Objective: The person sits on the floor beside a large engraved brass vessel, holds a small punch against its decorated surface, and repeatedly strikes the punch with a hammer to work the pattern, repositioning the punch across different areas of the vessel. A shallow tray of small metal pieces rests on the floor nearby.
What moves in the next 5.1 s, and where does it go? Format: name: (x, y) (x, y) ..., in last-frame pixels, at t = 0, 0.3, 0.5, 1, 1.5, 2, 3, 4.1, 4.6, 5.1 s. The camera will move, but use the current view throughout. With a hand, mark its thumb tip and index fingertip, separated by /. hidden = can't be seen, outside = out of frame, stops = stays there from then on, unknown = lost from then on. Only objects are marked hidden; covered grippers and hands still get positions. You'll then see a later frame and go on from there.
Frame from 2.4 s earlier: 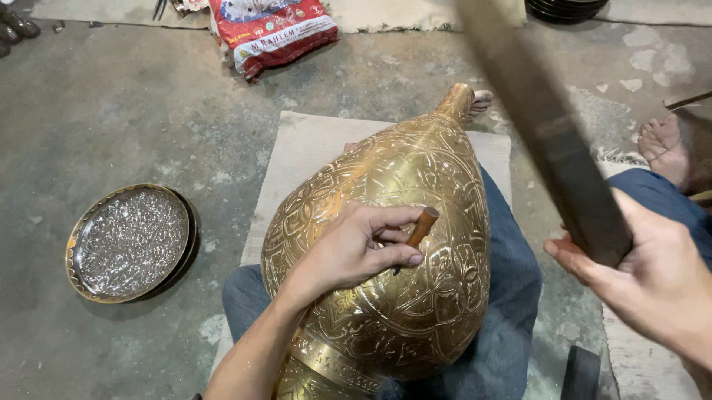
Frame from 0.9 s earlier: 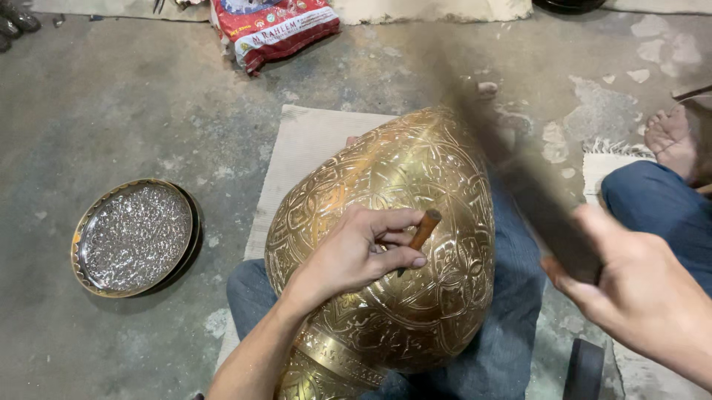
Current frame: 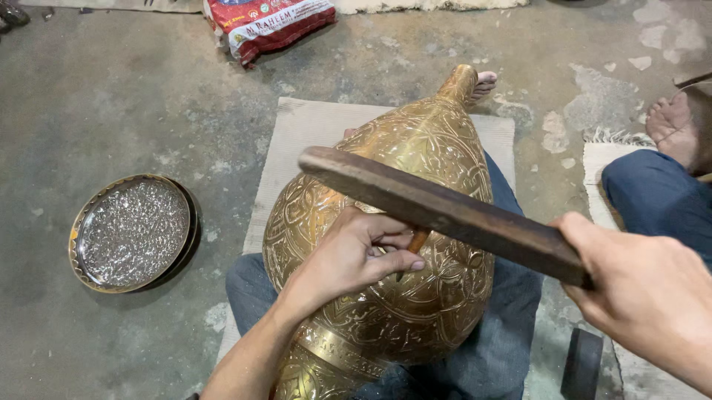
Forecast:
small orange-handled punch: (415, 244) (410, 237) (410, 241) (416, 247) (418, 249) (412, 250) (422, 258) (414, 254) (421, 259) (424, 262)
flat wooden hammer stick: (451, 213) (651, 135) (653, 144) (468, 212) (510, 162) (640, 157) (590, 155) (660, 195) (626, 159) (578, 162)
left hand: (422, 261)/(431, 233) (417, 260)/(427, 218) (414, 263)/(422, 224) (423, 271)/(429, 242) (420, 269)/(427, 247) (413, 269)/(426, 231) (418, 277)/(437, 249) (418, 273)/(432, 236) (421, 277)/(442, 236) (421, 281)/(437, 255)
right hand: (568, 281)/(567, 251) (574, 262)/(595, 259) (576, 261)/(598, 247) (562, 285)/(563, 248) (557, 275)/(573, 247) (579, 267)/(614, 244) (544, 266)/(566, 252) (597, 285)/(629, 272) (562, 284)/(579, 247) (557, 284)/(571, 252)

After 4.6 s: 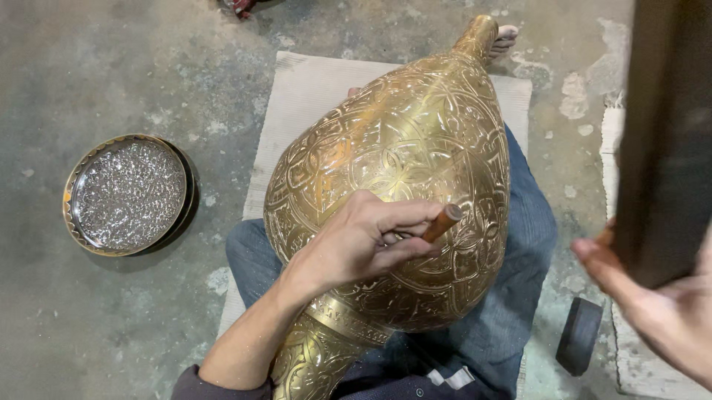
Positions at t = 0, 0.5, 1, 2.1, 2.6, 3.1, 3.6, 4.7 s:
small orange-handled punch: (434, 230) (437, 232) (439, 238) (309, 199) (342, 182) (451, 169) (472, 173) (482, 177)
flat wooden hammer stick: (667, 128) (611, 129) (475, 186) (650, 218) (575, 246) (554, 257) (522, 236) (590, 173)
left hand: (432, 248)/(458, 206) (432, 252)/(451, 226) (434, 259)/(455, 233) (325, 213)/(320, 189) (357, 197)/(354, 170) (464, 191)/(473, 159) (478, 197)/(495, 141) (487, 199)/(505, 166)
right hand: (577, 259)/(599, 221) (572, 259)/(590, 226) (563, 267)/(569, 234) (548, 301)/(566, 294) (506, 315)/(518, 304) (500, 308)/(507, 300) (507, 280)/(523, 262) (566, 254)/(577, 236)

